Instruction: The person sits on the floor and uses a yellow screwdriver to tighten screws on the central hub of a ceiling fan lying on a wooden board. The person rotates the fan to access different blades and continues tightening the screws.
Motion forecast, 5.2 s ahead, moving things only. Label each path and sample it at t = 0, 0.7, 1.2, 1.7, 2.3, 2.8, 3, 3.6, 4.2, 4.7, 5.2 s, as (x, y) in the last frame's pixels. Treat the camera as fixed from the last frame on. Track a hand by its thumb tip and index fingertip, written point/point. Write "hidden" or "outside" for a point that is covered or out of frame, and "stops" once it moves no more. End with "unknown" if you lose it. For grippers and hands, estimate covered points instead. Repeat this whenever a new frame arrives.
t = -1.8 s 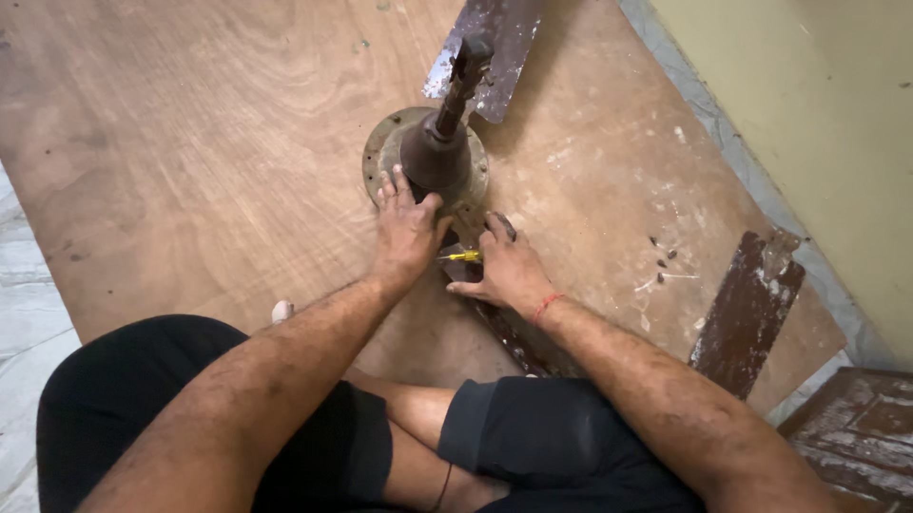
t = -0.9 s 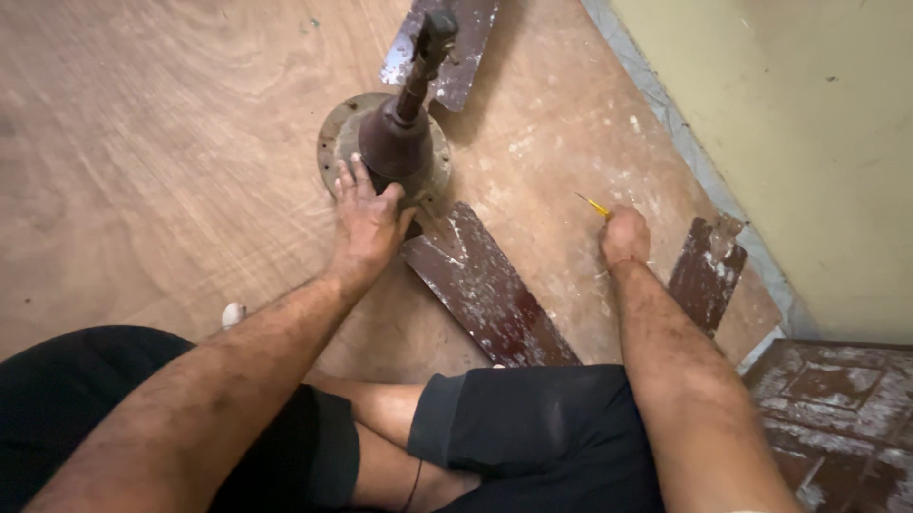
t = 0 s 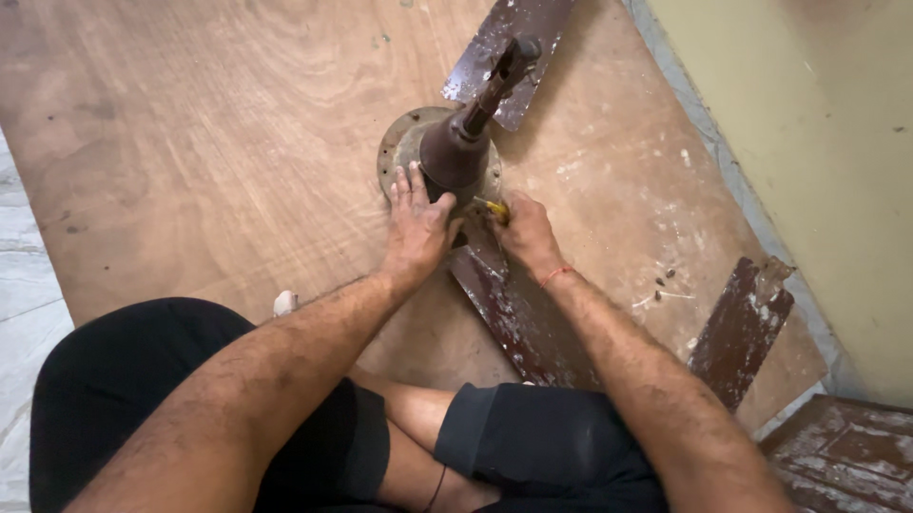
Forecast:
yellow screwdriver: (495, 209) (468, 224) (472, 212) (475, 211) (475, 206) (575, 184) (658, 227) (672, 223) (481, 215) stops
right hand: (492, 217)/(499, 208) (489, 220)/(482, 214) (489, 216)/(485, 205) (485, 217)/(488, 206) (484, 216)/(493, 208) (570, 198)/(579, 199) (657, 249)/(663, 248) (656, 243)/(670, 244) (466, 230)/(472, 222) (468, 224)/(480, 219) (474, 217)/(483, 212)

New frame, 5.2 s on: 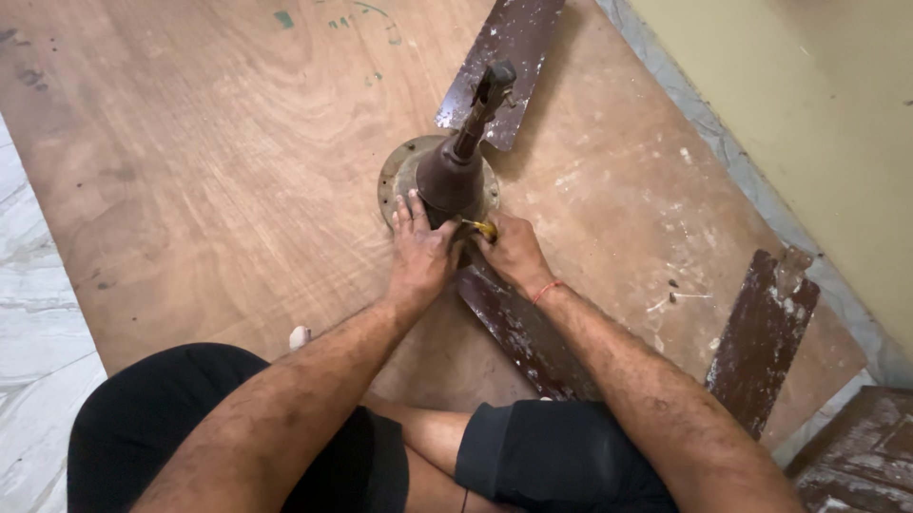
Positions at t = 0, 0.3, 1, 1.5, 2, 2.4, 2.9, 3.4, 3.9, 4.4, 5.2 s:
yellow screwdriver: (484, 228) (473, 237) (460, 250) (455, 245) (452, 245) (455, 241) (458, 240) (458, 240) (461, 237) (498, 222) (487, 226)
right hand: (477, 236)/(485, 230) (479, 237)/(481, 233) (478, 248)/(477, 244) (469, 229)/(472, 250) (466, 231)/(468, 242) (469, 233)/(472, 238) (470, 245)/(475, 237) (471, 244)/(476, 236) (469, 245)/(478, 232) (515, 216)/(528, 220) (503, 229)/(486, 218)

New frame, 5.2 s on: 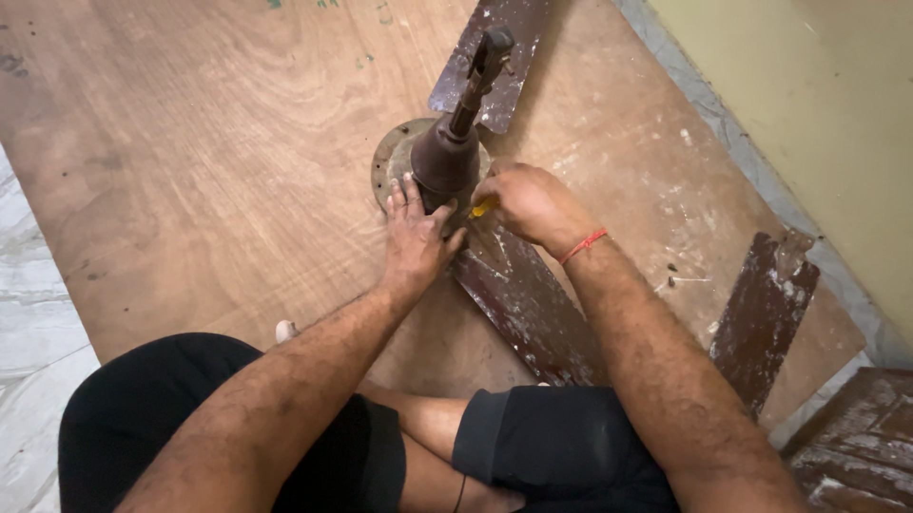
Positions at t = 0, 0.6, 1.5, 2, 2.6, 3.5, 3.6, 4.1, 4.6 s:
right hand: (497, 213)/(480, 202) (488, 213)/(476, 206) (483, 215)/(501, 195) (482, 211)/(503, 199) (479, 209)/(503, 200) (475, 216)/(503, 209) (481, 218)/(501, 200) (481, 214)/(501, 203) (482, 212)/(488, 203)

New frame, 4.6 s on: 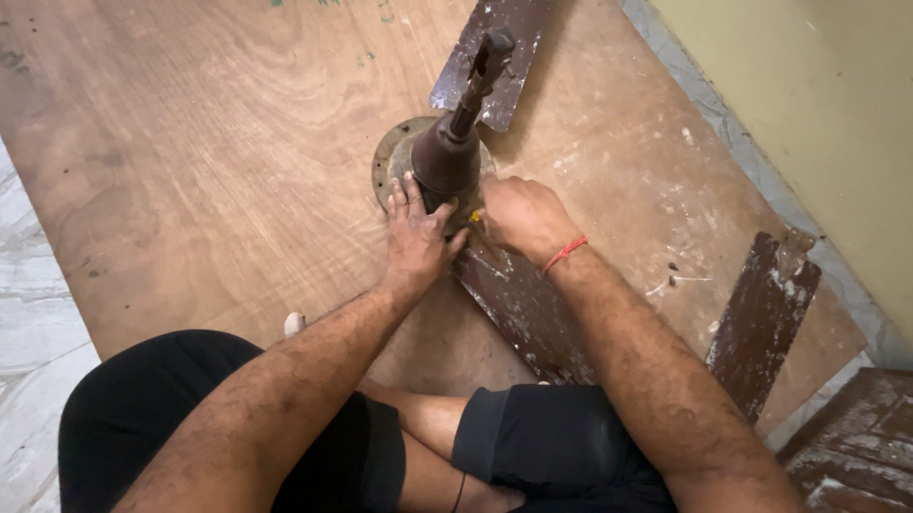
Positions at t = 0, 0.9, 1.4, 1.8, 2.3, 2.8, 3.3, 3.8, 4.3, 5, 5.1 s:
yellow screwdriver: (475, 217) (472, 216) (470, 216) (493, 204) (497, 205) (492, 210) (487, 213) (490, 210) (489, 211) (485, 213) (491, 208)
right hand: (484, 212)/(491, 203) (473, 213)/(502, 214) (473, 215)/(494, 212) (511, 205)/(505, 202) (515, 201)/(504, 200) (500, 210)/(507, 209) (494, 206)/(510, 199) (498, 205)/(510, 204) (500, 208)/(509, 200) (496, 209)/(514, 212) (502, 204)/(511, 199)

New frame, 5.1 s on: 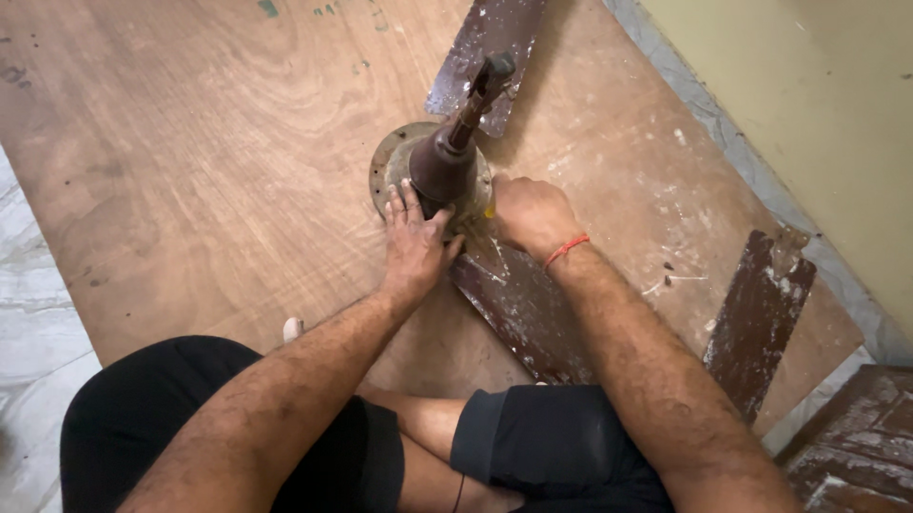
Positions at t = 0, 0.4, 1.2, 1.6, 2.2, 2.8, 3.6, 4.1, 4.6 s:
right hand: (500, 207)/(509, 202) (493, 208)/(513, 210) (501, 209)/(513, 212) (492, 212)/(506, 204) (496, 212)/(500, 201) (491, 217)/(497, 209) (517, 211)/(485, 203) stops

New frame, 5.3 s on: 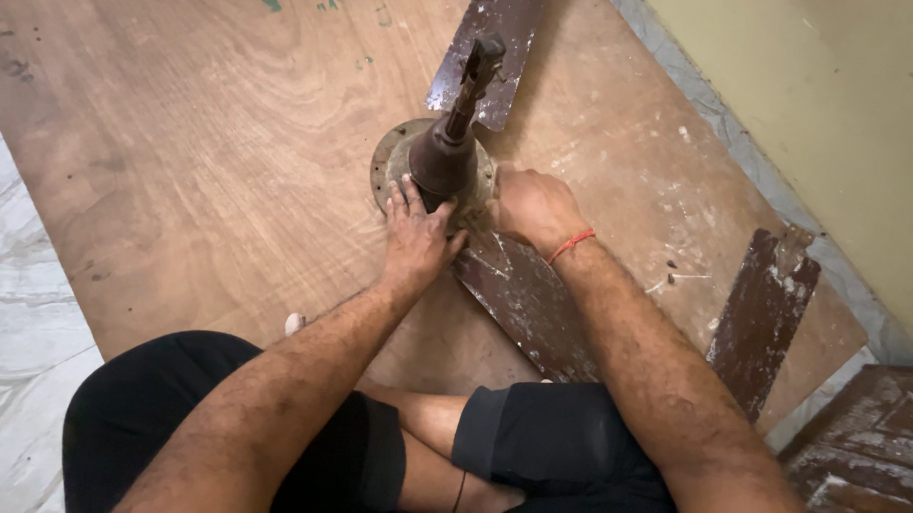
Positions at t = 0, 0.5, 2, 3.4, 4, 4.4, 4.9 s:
brown ceiling fan: (434, 172) (434, 172) (434, 172) (450, 177) (450, 170) (441, 166) (450, 162)
left hand: (462, 235)/(453, 195) (463, 235)/(454, 196) (461, 232)/(452, 191) (410, 177)/(403, 179) (394, 142)/(389, 149) (388, 166)/(385, 180) (421, 202)/(411, 202)
right hand: (490, 206)/(509, 200) (486, 203)/(509, 199) (475, 198)/(502, 202) (444, 289)/(449, 293) (450, 292)/(455, 298) (448, 282)/(451, 287) (535, 317)/(538, 319)

